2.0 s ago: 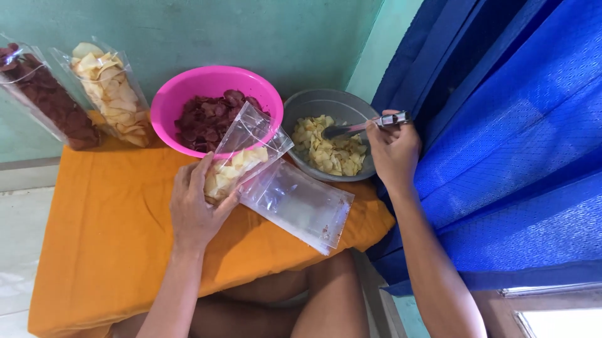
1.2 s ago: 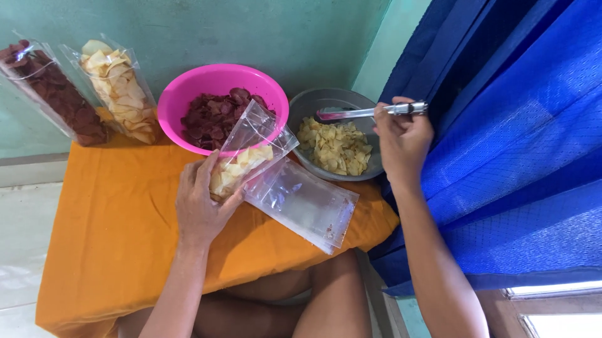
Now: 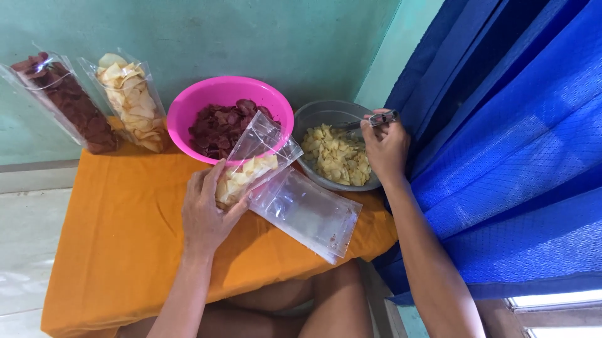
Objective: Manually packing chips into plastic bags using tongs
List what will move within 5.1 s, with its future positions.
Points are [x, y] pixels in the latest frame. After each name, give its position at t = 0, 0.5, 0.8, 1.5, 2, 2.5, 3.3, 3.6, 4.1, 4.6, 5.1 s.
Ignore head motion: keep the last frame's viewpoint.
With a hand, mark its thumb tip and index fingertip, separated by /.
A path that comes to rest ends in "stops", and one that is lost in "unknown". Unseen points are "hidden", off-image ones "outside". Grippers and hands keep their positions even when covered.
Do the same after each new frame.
metal tongs: [367, 122] [360, 117] [369, 111] [369, 115] [378, 115] [377, 119] [362, 114] [362, 124] [377, 118] [345, 118] [349, 156]
clear plastic bag partly filled with yellow chips: [255, 164] [253, 164] [254, 163] [253, 163] [254, 163] [254, 162] [253, 161] [254, 162] [253, 162] [250, 163] [202, 175]
left hand: [250, 197]/[223, 164] [248, 196]/[223, 164] [249, 197]/[223, 163] [249, 195]/[222, 164] [251, 196]/[222, 164] [249, 195]/[222, 162] [248, 195]/[222, 163] [249, 194]/[222, 163] [249, 195]/[222, 163] [246, 195]/[217, 163] [222, 202]/[193, 183]
right hand: [364, 122]/[374, 112] [381, 112]/[390, 103] [375, 109]/[391, 101] [390, 110]/[397, 108] [381, 110]/[397, 103] [380, 116]/[390, 110] [370, 110]/[386, 106] [359, 124]/[373, 113] [388, 115]/[400, 109] [365, 114]/[373, 111] [351, 171]/[361, 158]

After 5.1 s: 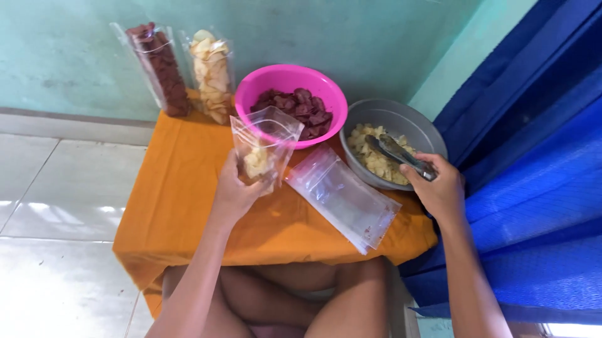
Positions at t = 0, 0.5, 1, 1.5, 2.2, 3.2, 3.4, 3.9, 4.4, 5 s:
clear plastic bag partly filled with yellow chips: [263, 150] [237, 152] [217, 150] [253, 162] [272, 153] [244, 154] [244, 154] [236, 147] [251, 152] [245, 154]
left hand: [277, 178]/[255, 156] [253, 182]/[235, 163] [261, 193]/[198, 138] [263, 185]/[242, 161] [201, 182]/[216, 159] [265, 181]/[226, 142] [269, 185]/[219, 132] [266, 184]/[228, 146] [239, 170]/[236, 161] [260, 182]/[217, 149]
right hand: [401, 170]/[413, 160] [306, 192]/[305, 179] [262, 202]/[269, 180] [258, 200]/[264, 182] [245, 190]/[269, 158] [246, 205]/[267, 159] [247, 204]/[266, 160] [262, 194]/[264, 161] [262, 192]/[261, 171] [264, 183]/[261, 180]

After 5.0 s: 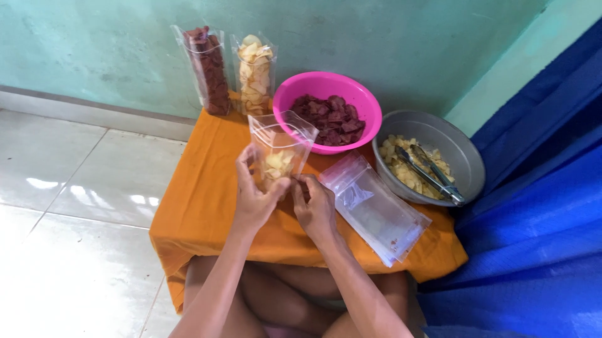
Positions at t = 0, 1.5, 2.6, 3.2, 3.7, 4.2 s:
metal tongs: [431, 174] [456, 160] [497, 146] [498, 146] [480, 137] [468, 145]
clear plastic bag partly filled with yellow chips: [279, 153] [331, 150] [336, 150] [342, 153] stops
left hand: [291, 182]/[253, 146] [334, 187]/[317, 144] [332, 181]/[316, 143] [332, 184]/[318, 144] stops
right hand: [294, 183]/[292, 180] [460, 144]/[468, 154] [505, 147]/[520, 148] [516, 146]/[519, 148] [501, 138]/[512, 139] [476, 142]/[487, 142]

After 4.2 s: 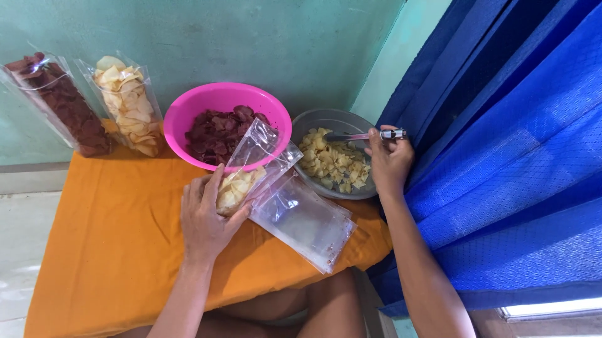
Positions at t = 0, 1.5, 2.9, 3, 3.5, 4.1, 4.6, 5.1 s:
metal tongs: [365, 136] [358, 129] [356, 133] [361, 132] [329, 128] [360, 126] [365, 127] [358, 122]
right hand: [373, 131]/[382, 128] [360, 121]/[372, 119] [356, 130]/[367, 125] [363, 127]/[374, 124] [352, 116]/[357, 115] [352, 127]/[367, 119] [376, 119]/[386, 117] [380, 111]/[384, 110]

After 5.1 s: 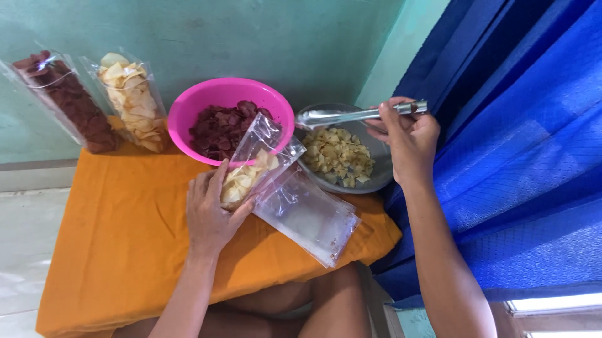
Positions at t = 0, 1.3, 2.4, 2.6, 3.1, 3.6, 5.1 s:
metal tongs: [362, 115] [374, 132] [360, 123] [363, 137] [377, 127] [369, 134] [372, 124]
right hand: [384, 103]/[389, 102] [383, 125]/[397, 121] [388, 116]/[395, 114] [365, 134]/[381, 127] [404, 121]/[411, 121] [377, 126]/[391, 122] [394, 118]/[402, 118]

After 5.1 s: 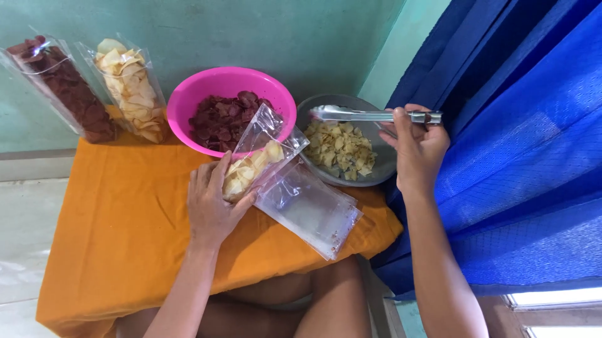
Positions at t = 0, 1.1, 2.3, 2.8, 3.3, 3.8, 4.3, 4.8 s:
metal tongs: [376, 115] [376, 121] [355, 142] [389, 111] [388, 111] [385, 118] [364, 115] [369, 117]
right hand: [400, 109]/[408, 109] [384, 113]/[397, 110] [361, 132]/[371, 129] [423, 103]/[425, 105] [397, 105]/[414, 101] [387, 111]/[398, 108] [396, 103]/[399, 103] [376, 111]/[393, 106]

